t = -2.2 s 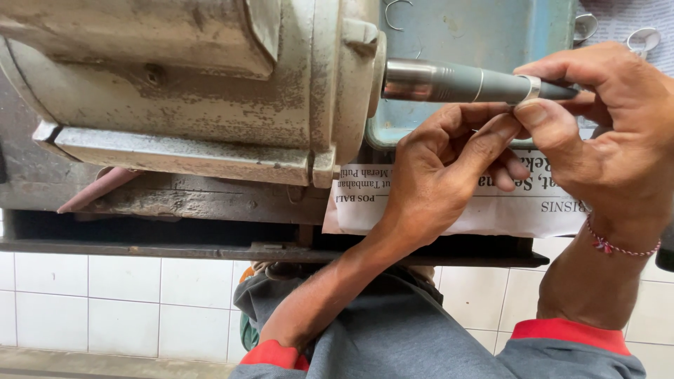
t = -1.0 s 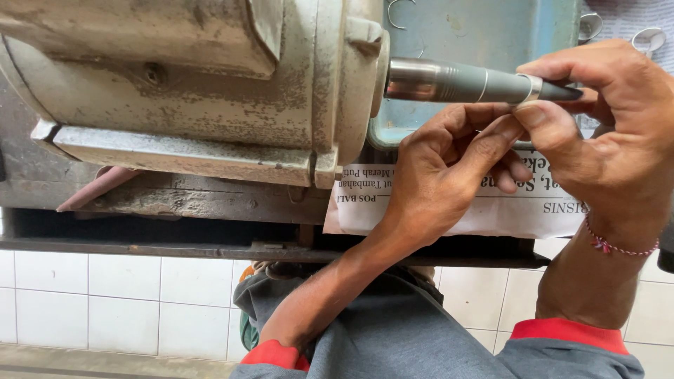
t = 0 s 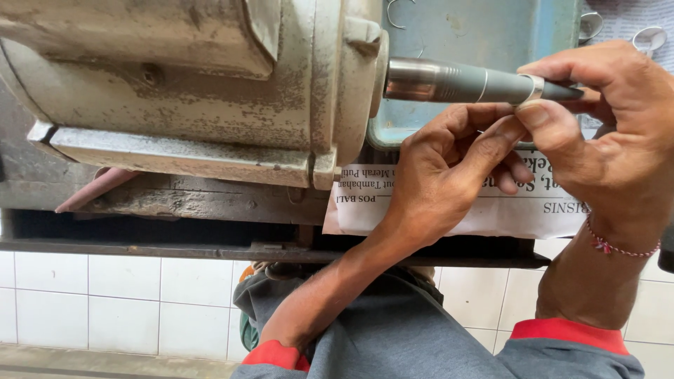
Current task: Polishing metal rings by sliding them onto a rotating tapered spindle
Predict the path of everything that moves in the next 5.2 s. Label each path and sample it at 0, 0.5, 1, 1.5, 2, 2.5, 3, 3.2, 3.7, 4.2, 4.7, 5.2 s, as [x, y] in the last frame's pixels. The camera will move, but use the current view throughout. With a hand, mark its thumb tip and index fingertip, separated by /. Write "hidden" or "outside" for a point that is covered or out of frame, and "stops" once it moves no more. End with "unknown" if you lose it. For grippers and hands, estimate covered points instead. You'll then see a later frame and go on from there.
silver metal ring: [535, 88] [537, 88] [539, 88] [542, 88] [602, 151] [576, 146] [581, 140] [584, 143] [580, 138] [580, 140] [580, 133] [581, 132]
left hand: [514, 123]/[524, 116] [515, 126]/[524, 118] [513, 126]/[523, 118] [512, 125]/[525, 118] [557, 152]/[578, 129] [553, 167]/[568, 132] [535, 160]/[573, 143] [538, 163]/[576, 145] [530, 158]/[569, 141] [541, 158]/[564, 136] stops
right hand: [534, 95]/[534, 71] [534, 95]/[532, 75] [537, 96]/[544, 69] [544, 99]/[545, 74] [603, 152]/[628, 133] [578, 151]/[604, 126] [578, 142]/[604, 130] [583, 141]/[605, 133] [580, 136]/[604, 132] [582, 138]/[602, 132] [578, 132]/[602, 119] [581, 133]/[606, 125]

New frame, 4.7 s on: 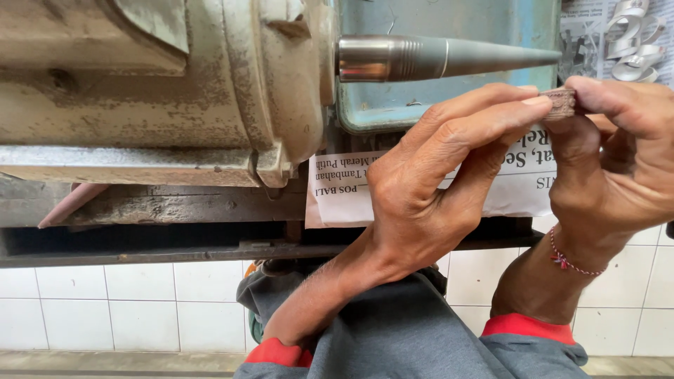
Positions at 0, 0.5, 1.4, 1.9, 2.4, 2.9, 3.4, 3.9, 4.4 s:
silver metal ring: [558, 103] [559, 102] [550, 115] [548, 116] [548, 118] [535, 109] [555, 76] [524, 60] [517, 59]
left hand: [515, 132]/[532, 105] [514, 131]/[531, 105] [516, 146]/[530, 129] [524, 149]/[524, 123] [526, 142]/[527, 110] [509, 124]/[519, 94] [507, 104]/[524, 80] [497, 96]/[507, 72] [492, 96]/[498, 58]
right hand: [561, 102]/[587, 84] [563, 103]/[590, 91] [554, 127]/[574, 107] [558, 120]/[586, 106] [554, 136]/[567, 106] [538, 125]/[570, 98] [543, 80]/[584, 54] [523, 63]/[562, 35] [510, 61]/[545, 32]

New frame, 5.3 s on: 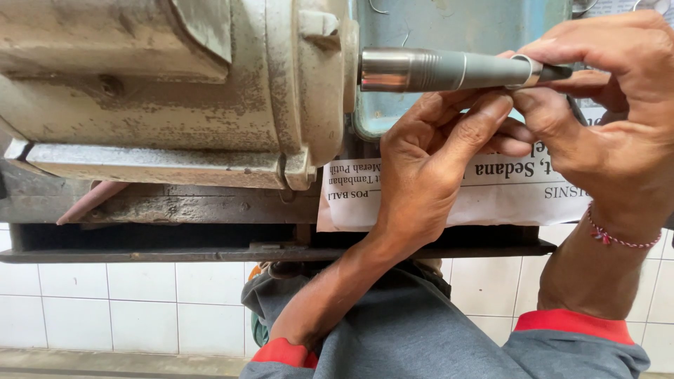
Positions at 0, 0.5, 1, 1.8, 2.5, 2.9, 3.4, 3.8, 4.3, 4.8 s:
silver metal ring: [526, 72] [520, 72] [520, 72] [517, 71] [517, 71] [514, 73] outside hidden hidden hidden
left hand: [501, 108]/[509, 77] [513, 109]/[508, 58] [513, 108]/[507, 79] [506, 104]/[510, 81] [507, 106]/[513, 88] [509, 107]/[509, 91] [503, 176]/[518, 162] [492, 182]/[509, 171] [499, 195]/[514, 186] [501, 198]/[516, 187]
right hand: [518, 77]/[554, 46] [523, 76]/[544, 45] [519, 79]/[544, 47] [521, 75]/[538, 45] [522, 71]/[537, 43] [521, 74]/[537, 47] outside outside outside [601, 7]/outside

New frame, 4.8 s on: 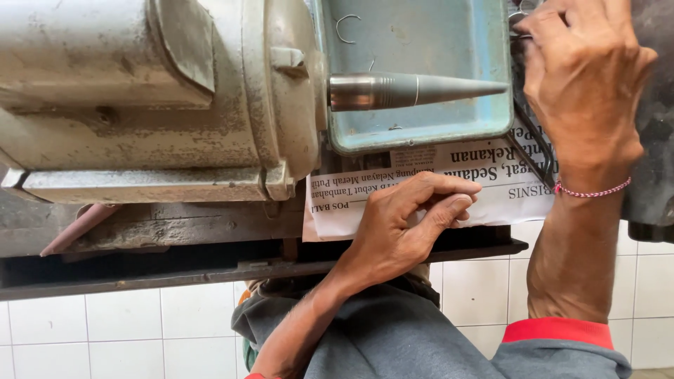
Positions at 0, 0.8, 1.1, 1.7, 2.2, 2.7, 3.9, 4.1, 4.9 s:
wide silver metal ring: [520, 22] [593, 121] [594, 108] [579, 109] [571, 110] [551, 114] [484, 91] [476, 91] [471, 91]
left hand: [464, 202]/[477, 191] [485, 163]/[490, 132] [497, 168]/[506, 151] [493, 168]/[503, 153] [486, 163]/[497, 149] [479, 157]/[489, 137] [462, 125]/[464, 109] [461, 124]/[462, 104] [454, 126]/[454, 109]
right hand: [534, 34]/[532, 22] [592, 134]/[587, 93] [600, 125]/[571, 88] [597, 123]/[555, 91] [585, 126]/[554, 89] [555, 135]/[555, 90] [479, 104]/[505, 71] [473, 104]/[496, 69] [468, 103]/[493, 69]

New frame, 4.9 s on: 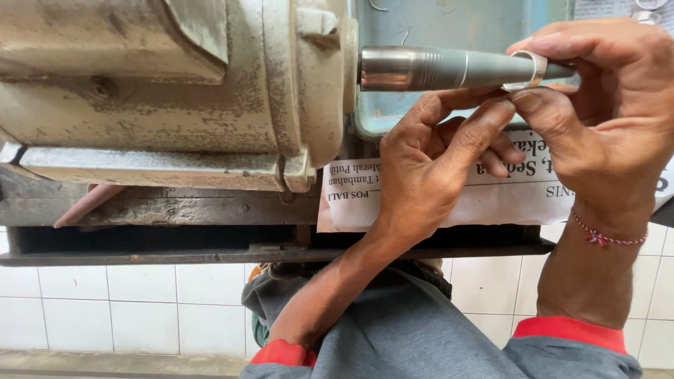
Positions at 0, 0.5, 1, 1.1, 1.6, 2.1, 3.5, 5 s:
left hand: [502, 113]/[502, 91] [502, 113]/[502, 91] [502, 114]/[502, 92] [501, 115]/[500, 93] [512, 112]/[509, 79] [514, 107]/[515, 70] [508, 113]/[515, 78] [509, 110]/[516, 68]
right hand: [519, 85]/[557, 45] [521, 85]/[560, 45] [522, 87]/[558, 45] [520, 88]/[557, 47] [527, 79]/[562, 50] [535, 75]/[555, 47] stops

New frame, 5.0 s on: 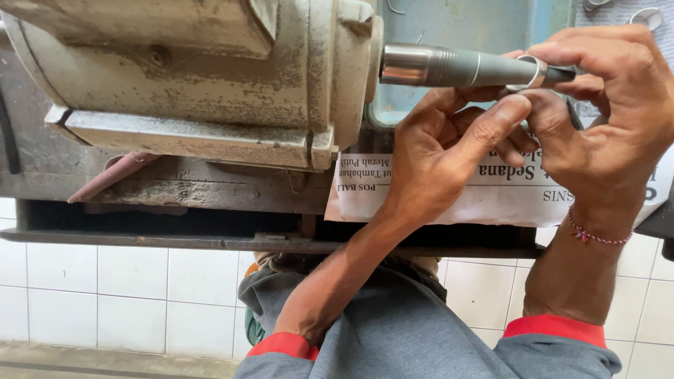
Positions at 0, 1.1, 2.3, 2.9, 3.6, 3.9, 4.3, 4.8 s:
wide silver metal ring: [528, 73] [527, 73] [526, 73] [524, 74] [522, 74] [524, 72] [555, 80] [571, 123]
left hand: [515, 107]/[521, 72] [516, 106]/[522, 78] [515, 106]/[518, 83] [515, 105]/[519, 89] [512, 106]/[519, 82] [515, 105]/[517, 85] [535, 128]/[537, 100] [552, 147]/[562, 112]
right hand: [539, 77]/[551, 51] [537, 80]/[551, 51] [529, 76]/[542, 50] [533, 75]/[540, 49] [528, 77]/[544, 48] [529, 74]/[541, 50] [560, 82]/[580, 56] [573, 129]/[607, 111]

